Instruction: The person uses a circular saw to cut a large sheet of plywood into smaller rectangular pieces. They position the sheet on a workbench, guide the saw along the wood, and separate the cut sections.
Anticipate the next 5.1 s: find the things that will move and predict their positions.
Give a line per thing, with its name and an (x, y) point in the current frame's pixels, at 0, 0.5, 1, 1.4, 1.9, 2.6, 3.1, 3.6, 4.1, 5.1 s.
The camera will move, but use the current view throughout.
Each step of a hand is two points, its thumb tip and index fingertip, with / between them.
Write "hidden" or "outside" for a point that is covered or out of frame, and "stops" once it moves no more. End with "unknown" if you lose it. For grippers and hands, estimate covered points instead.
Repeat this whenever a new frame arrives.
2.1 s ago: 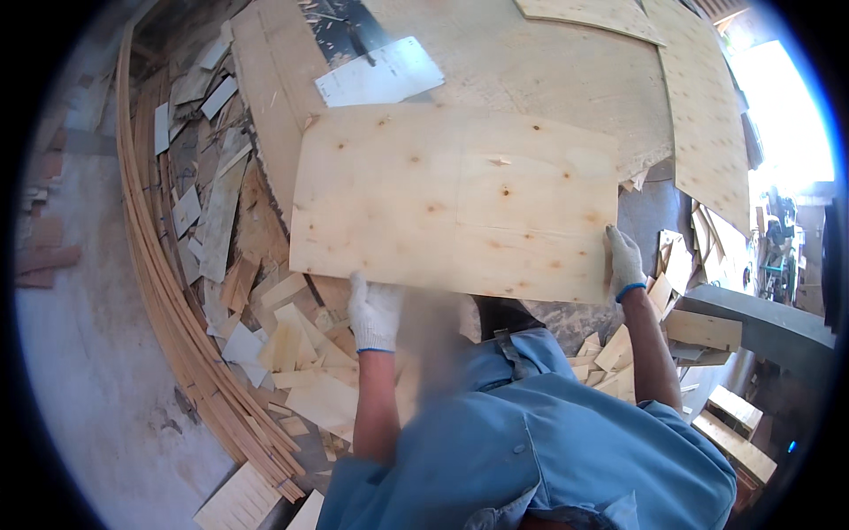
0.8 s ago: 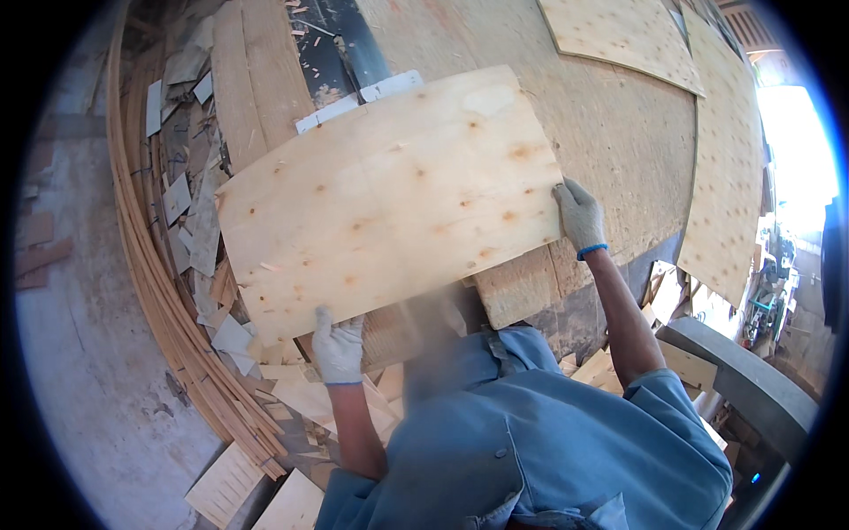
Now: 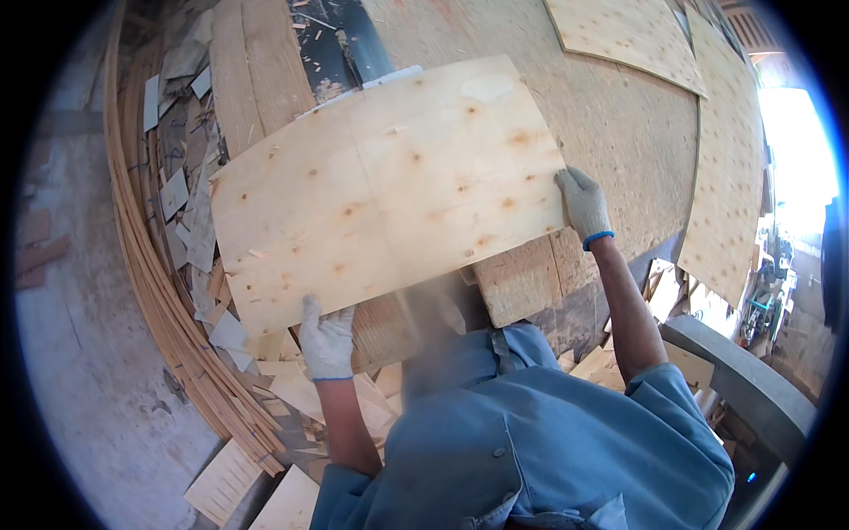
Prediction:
light knotty plywood sheet: (386, 189) (388, 185) (390, 189) (401, 203) (399, 196) (406, 184) (404, 175) (401, 172) (393, 157) (390, 139)
left hand: (308, 298)/(310, 285) (287, 295)/(292, 279) (302, 304)/(304, 287) (349, 318)/(347, 298) (350, 306)/(347, 289) (348, 291)/(352, 277) (341, 279)/(342, 268) (338, 278)/(340, 265) (324, 257)/(330, 247) (326, 241)/(330, 231)
right hand: (562, 174)/(557, 173) (576, 143)/(570, 156) (574, 160)/(568, 165) (588, 219)/(569, 213) (536, 224)/(518, 223) (529, 218)/(516, 220) (512, 217)/(508, 210) (508, 216)/(505, 206) (500, 197)/(497, 190) (469, 193)/(468, 190)

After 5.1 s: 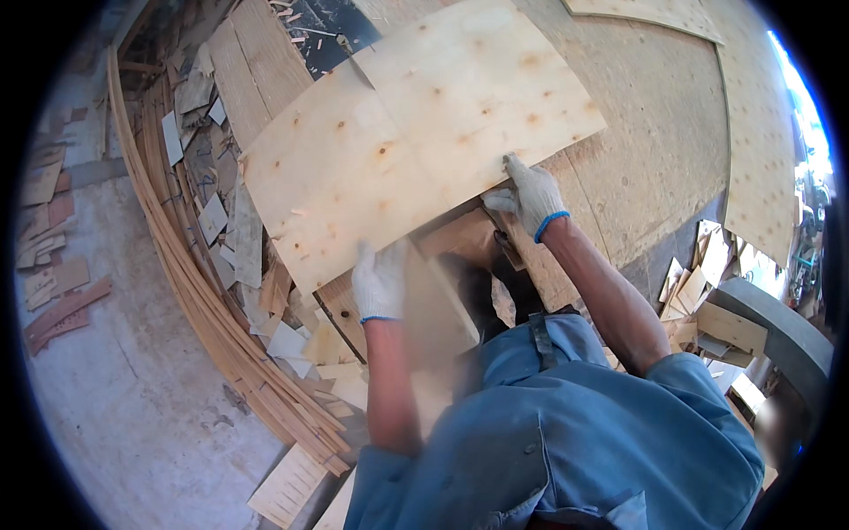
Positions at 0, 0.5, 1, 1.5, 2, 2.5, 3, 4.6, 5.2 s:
light knotty plywood sheet: (411, 130) (412, 122) (404, 111) (397, 97) (390, 85) (382, 87) (377, 75) outside (482, 68)
smaller square plywood piece: hidden hidden hidden hidden hidden hidden hidden (281, 80) (335, 247)
left hand: (364, 240)/(367, 230) (359, 226)/(360, 215) (350, 214)/(351, 204) (342, 194)/(345, 188) (336, 185)/(339, 180) (330, 179)/(336, 177) (325, 172)/(332, 171) (297, 120)/(307, 117) (420, 309)/(431, 305)
right hand: (500, 171)/(499, 169) (494, 152)/(497, 148) (482, 145)/(484, 139) (477, 120)/(479, 119) (471, 109)/(474, 110) (474, 91)/(469, 101) (463, 79)/(458, 97) (420, 29)/(419, 42) (515, 137)/(509, 138)

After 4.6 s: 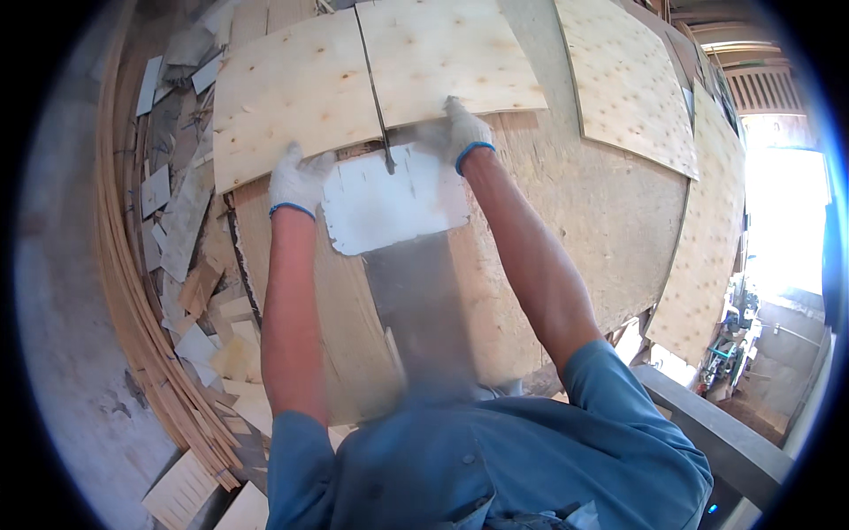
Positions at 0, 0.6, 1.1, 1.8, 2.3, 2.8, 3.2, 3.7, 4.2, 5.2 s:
light knotty plywood sheet: (448, 57) (485, 160) (468, 175) (471, 161) (463, 141) (458, 130) (457, 126) (458, 121) (457, 120) (452, 108)
smaller square plywood piece: (295, 93) (294, 292) stops
left hand: (293, 143)/(301, 141) (369, 372)/(377, 368) (481, 299)/(481, 295) (461, 246)/(470, 255) (448, 218)/(466, 229) (445, 197)/(464, 208) (442, 190)/(464, 203) (447, 186)/(463, 201) (446, 179)/(460, 190) (438, 153)/(454, 165)
right hand: (449, 101)/(439, 110) (491, 234)/(484, 230) (570, 227)/(575, 222) (557, 189)/(557, 202) (551, 160)/(550, 175) (545, 143)/(545, 154) (543, 138)/(544, 151) (541, 139)/(541, 138) (543, 135)/(539, 129) (538, 113)/(535, 110)

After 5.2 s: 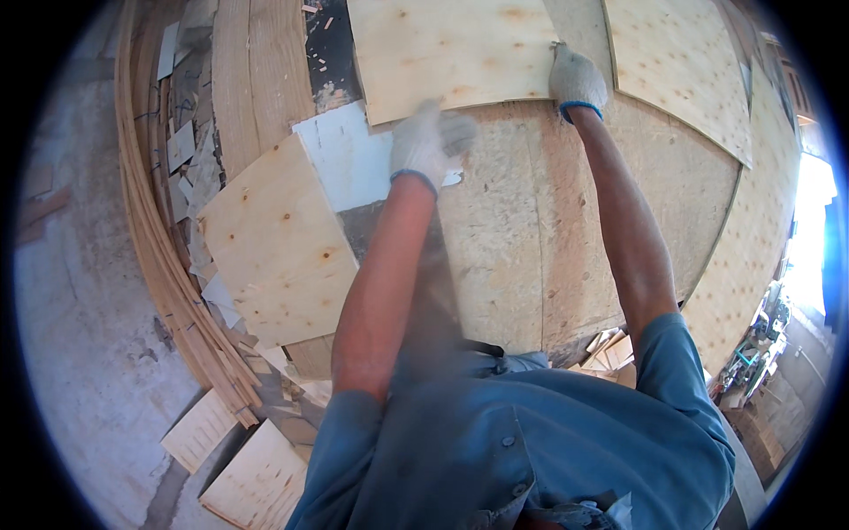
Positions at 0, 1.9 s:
light knotty plywood sheet: (452, 49) (510, 52)
left hand: (430, 100)/(452, 114) (304, 159)/(288, 150)
right hand: (562, 57)/(560, 54) (607, 96)/(603, 90)

